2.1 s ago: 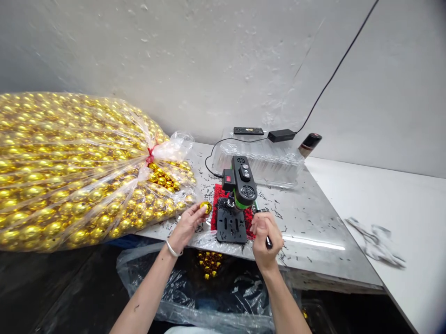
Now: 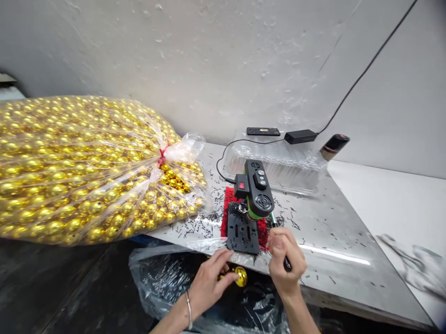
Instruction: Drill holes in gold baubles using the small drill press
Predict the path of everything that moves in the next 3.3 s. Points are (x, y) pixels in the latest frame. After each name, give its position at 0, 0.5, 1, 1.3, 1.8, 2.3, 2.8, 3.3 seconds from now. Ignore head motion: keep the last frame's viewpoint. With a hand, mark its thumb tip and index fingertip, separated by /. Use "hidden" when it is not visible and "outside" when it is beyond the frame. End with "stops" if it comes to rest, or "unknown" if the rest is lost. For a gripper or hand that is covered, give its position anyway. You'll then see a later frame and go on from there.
gold bauble: hidden hidden (210, 205) (232, 225) (234, 222) (242, 227) stops
black drill press lever: (282, 250) (279, 250) (280, 252) (280, 251) (280, 251) (280, 251) (273, 250) (270, 249)
left hand: (234, 272)/(238, 253) (205, 202)/(200, 204) (211, 206)/(211, 198) (231, 223)/(233, 218) (237, 223)/(234, 214) (244, 231)/(243, 221) stops
right hand: (275, 240)/(269, 253) (275, 240)/(267, 253) (274, 239)/(268, 256) (274, 240)/(267, 253) (273, 240)/(266, 252) (274, 242)/(267, 252) (272, 249)/(262, 255) (268, 249)/(259, 254)

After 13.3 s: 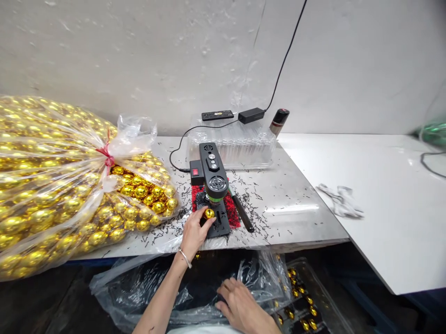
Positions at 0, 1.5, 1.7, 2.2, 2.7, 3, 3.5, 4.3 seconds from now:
gold bauble: hidden hidden hidden hidden hidden (172, 214) (207, 214) (214, 213)
black drill press lever: (242, 212) (234, 228) (244, 220) (240, 223) (240, 225) (241, 224) (241, 224) (237, 227)
left hand: (213, 217)/(210, 208) (217, 216)/(215, 207) (217, 218)/(213, 208) (175, 217)/(177, 208) (162, 204)/(162, 196) (168, 214)/(174, 207) (212, 216)/(208, 209) (218, 217)/(213, 207)
right hand: (220, 304)/(216, 297) (228, 227)/(226, 235) (236, 212)/(230, 224) (232, 213)/(231, 228) (232, 216)/(229, 230) (233, 216)/(231, 230) (233, 216)/(229, 229) (232, 226)/(227, 234)

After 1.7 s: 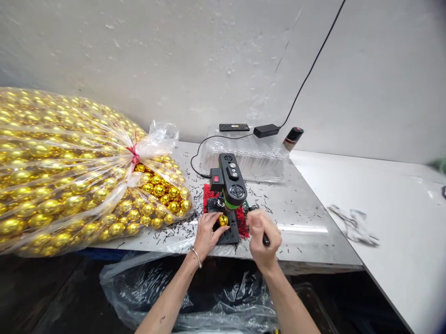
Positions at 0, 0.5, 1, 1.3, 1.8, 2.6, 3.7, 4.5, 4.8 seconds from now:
gold bauble: hidden hidden hidden (188, 216) (218, 220) (225, 220) (212, 291) hidden hidden
gold bauble: hidden hidden hidden hidden hidden hidden hidden (174, 198) (211, 220)
black drill press lever: (261, 229) (257, 232) (256, 233) (256, 233) (257, 233) (251, 236) (256, 232) (255, 234) (258, 231)
left hand: (227, 226)/(224, 215) (189, 219)/(190, 210) (177, 205)/(177, 197) (183, 215)/(188, 210) (222, 224)/(218, 215) (227, 225)/(223, 215) (208, 260)/(203, 239) (171, 196)/(174, 193) (213, 218)/(211, 215)
right hand: (252, 220)/(246, 232) (249, 221)/(247, 235) (249, 225)/(245, 237) (249, 225)/(246, 237) (249, 224)/(244, 236) (247, 234)/(241, 241) (250, 222)/(247, 236) (250, 224)/(245, 239) (250, 220)/(247, 233)

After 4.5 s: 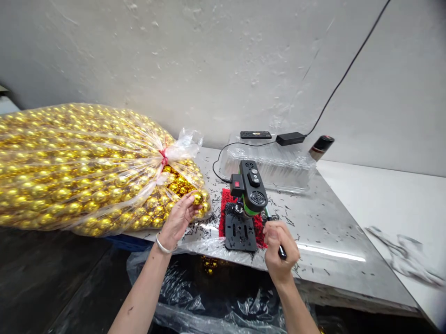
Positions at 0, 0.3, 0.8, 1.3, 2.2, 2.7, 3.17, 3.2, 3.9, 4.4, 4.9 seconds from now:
gold bauble: (197, 198) (229, 223) (241, 226) (241, 226) (237, 231) (228, 242) (225, 282) (225, 282) hidden hidden hidden
gold bauble: hidden hidden hidden hidden hidden hidden hidden hidden (184, 195) (227, 224) (240, 226)
black drill press lever: (277, 241) (280, 239) (281, 239) (268, 245) (282, 240) (278, 241) (278, 242) (278, 242) (276, 241) (280, 240) (282, 239)
left hand: (194, 195)/(197, 193) (232, 221)/(229, 218) (243, 231)/(242, 221) (243, 230)/(242, 221) (239, 235)/(235, 225) (231, 246)/(228, 235) (220, 266)/(220, 253) (215, 256)/(216, 247) (190, 194)/(187, 187) (228, 221)/(223, 219) (242, 229)/(239, 219)
right hand: (271, 231)/(266, 245) (272, 227)/(268, 240) (273, 228)/(266, 240) (266, 243)/(257, 248) (276, 227)/(270, 244) (274, 229)/(269, 246) (272, 231)/(268, 246) (272, 231)/(268, 246) (271, 232)/(265, 243) (273, 227)/(268, 241) (275, 226)/(269, 241)

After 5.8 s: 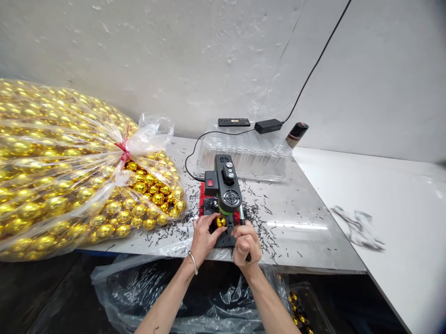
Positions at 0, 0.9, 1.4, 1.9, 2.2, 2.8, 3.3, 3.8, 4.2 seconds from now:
gold bauble: (221, 222) (210, 287) hidden hidden hidden hidden hidden hidden hidden
gold bauble: hidden hidden hidden hidden (171, 204) (217, 220) (220, 221) (219, 223) (215, 240)
black drill press lever: (245, 242) (255, 239) (252, 241) (253, 241) (253, 241) (252, 241) (246, 242) (239, 243) (259, 234)
left hand: (222, 226)/(220, 215) (209, 275)/(206, 258) (163, 200)/(161, 195) (162, 196)/(163, 189) (168, 203)/(172, 200) (220, 224)/(218, 214) (222, 225)/(221, 216) (222, 225)/(221, 216) (217, 245)/(215, 230)
right hand: (244, 243)/(235, 248) (248, 228)/(244, 246) (248, 229)/(243, 247) (247, 230)/(243, 247) (247, 230)/(242, 247) (247, 231)/(241, 247) (243, 240)/(236, 249) (237, 242)/(231, 247) (250, 218)/(246, 236)

